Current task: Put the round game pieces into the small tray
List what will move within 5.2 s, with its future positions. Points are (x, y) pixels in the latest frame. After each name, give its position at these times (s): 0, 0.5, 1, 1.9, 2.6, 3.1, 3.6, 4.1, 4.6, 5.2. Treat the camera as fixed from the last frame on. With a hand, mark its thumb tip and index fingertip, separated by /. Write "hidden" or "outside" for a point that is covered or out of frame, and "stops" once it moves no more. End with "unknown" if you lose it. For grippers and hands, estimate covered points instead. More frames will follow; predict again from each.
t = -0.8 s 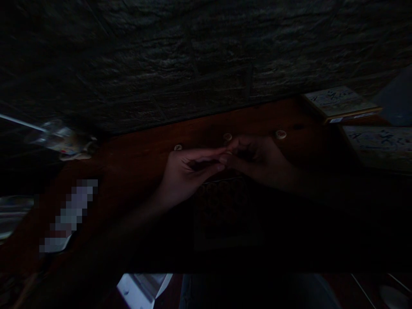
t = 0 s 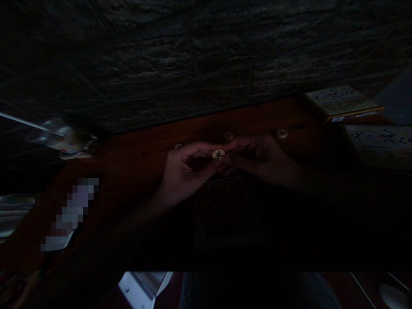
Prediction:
round wooden game piece with black character: (218, 154) (221, 158) (221, 159) (222, 155) (225, 161) (221, 155) stops
left hand: (225, 163)/(227, 151) (222, 155)/(225, 150) (227, 167)/(228, 154) (224, 156)/(226, 147) (230, 171)/(231, 153) (225, 160)/(225, 148) (229, 161)/(229, 151) (226, 154)/(226, 140) (224, 150)/(227, 147) (227, 154)/(230, 147)
right hand: (222, 165)/(219, 159) (220, 165)/(222, 163) (217, 164)/(221, 164) (218, 166)/(219, 160) (217, 164)/(221, 163) (219, 169)/(220, 160) (223, 168)/(222, 158) (225, 163)/(218, 151) (226, 161)/(218, 154) (225, 166)/(215, 153)

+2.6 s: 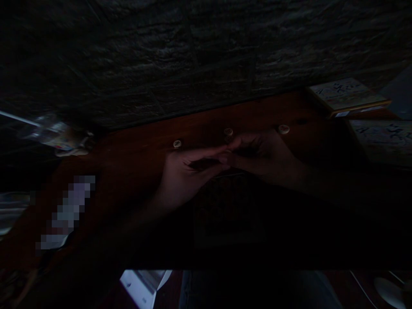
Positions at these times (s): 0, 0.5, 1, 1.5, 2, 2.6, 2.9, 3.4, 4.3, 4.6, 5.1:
round wooden game piece with black character: (225, 157) (221, 151) (224, 153) (223, 150) (222, 150) (223, 151) (224, 151) (232, 178) hidden hidden hidden
left hand: (230, 168)/(231, 149) (225, 156)/(225, 143) (229, 157)/(229, 147) (226, 150)/(226, 136) (224, 146)/(227, 143) (227, 150)/(230, 142) (226, 154)/(222, 137) (216, 140)/(218, 147) (219, 150)/(221, 155) (204, 139)/(212, 143) (180, 128)/(184, 130)
right hand: (217, 161)/(220, 159) (219, 165)/(220, 156) (222, 164)/(222, 154) (225, 159)/(217, 147) (226, 158)/(218, 150) (225, 163)/(214, 149) (227, 162)/(216, 153) (240, 188)/(230, 179) (262, 220)/(247, 237) (258, 176)/(252, 186) (241, 130)/(236, 128)

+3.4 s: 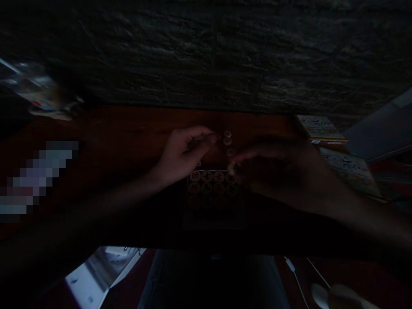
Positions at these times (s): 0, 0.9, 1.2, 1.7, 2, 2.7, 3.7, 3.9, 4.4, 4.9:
round wooden game piece with red character: hidden hidden hidden (201, 143) (202, 145) (220, 142) (223, 146) stops
left hand: (222, 135)/(221, 143) (222, 145)/(222, 149) (209, 133)/(215, 138) (186, 119)/(188, 122) (204, 147)/(206, 146) (226, 146)/(224, 137) (227, 157)/(227, 141) (226, 153)/(228, 142) (227, 158)/(233, 149) (227, 154)/(229, 144)
right hand: (237, 178)/(230, 169) (246, 211)/(232, 223) (253, 170)/(246, 178) (241, 134)/(236, 132) (237, 138)/(232, 135) (226, 147)/(222, 146) (223, 153)/(221, 153) (221, 156)/(220, 152) (223, 153)/(224, 157) (223, 151)/(222, 156)

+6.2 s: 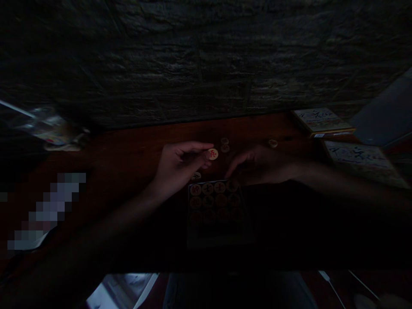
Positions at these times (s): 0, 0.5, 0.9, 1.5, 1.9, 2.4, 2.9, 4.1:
round wooden game piece with red character: (212, 154) (213, 155) (212, 154) (221, 165) (220, 158) (223, 163) (220, 155) (220, 156)
left hand: (215, 154)/(214, 146) (216, 154)/(215, 147) (217, 154)/(215, 147) (226, 166)/(226, 157) (227, 165)/(224, 157) (227, 166)/(225, 155) (224, 159)/(222, 148) (222, 155)/(220, 150)
right hand: (232, 185)/(225, 183) (233, 184)/(228, 185) (236, 189)/(229, 185) (219, 167)/(222, 168) (218, 169)/(219, 168) (218, 164)/(223, 166) (221, 162)/(217, 157) (224, 167)/(219, 154)

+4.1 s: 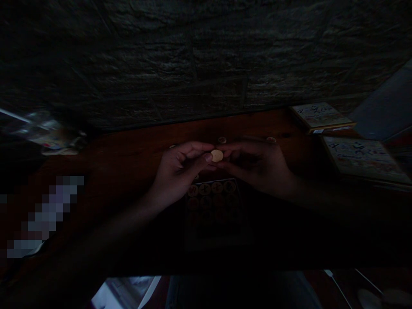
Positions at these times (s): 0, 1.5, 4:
round wooden game piece with red character: (216, 155) (219, 164) hidden
left hand: (218, 154)/(216, 149) (227, 171)/(222, 162) (185, 162)/(190, 154)
right hand: (221, 167)/(215, 153) (224, 170)/(216, 169) (211, 255)/(198, 235)

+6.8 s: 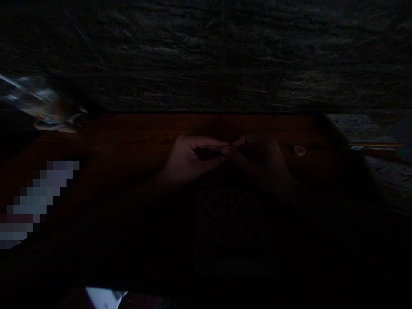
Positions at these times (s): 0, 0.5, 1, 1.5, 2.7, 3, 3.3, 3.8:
left hand: (230, 159)/(231, 150) (230, 154)/(228, 145) (227, 149)/(230, 147) (235, 155)/(227, 147) (233, 166)/(232, 148) (233, 160)/(228, 145) (230, 150)/(226, 142) (228, 147)/(225, 141)
right hand: (221, 148)/(228, 153) (221, 151)/(224, 154) (218, 157)/(229, 155) (224, 148)/(226, 157) (218, 157)/(229, 155) (220, 152)/(224, 155) (220, 150)/(222, 152) (225, 145)/(226, 146)

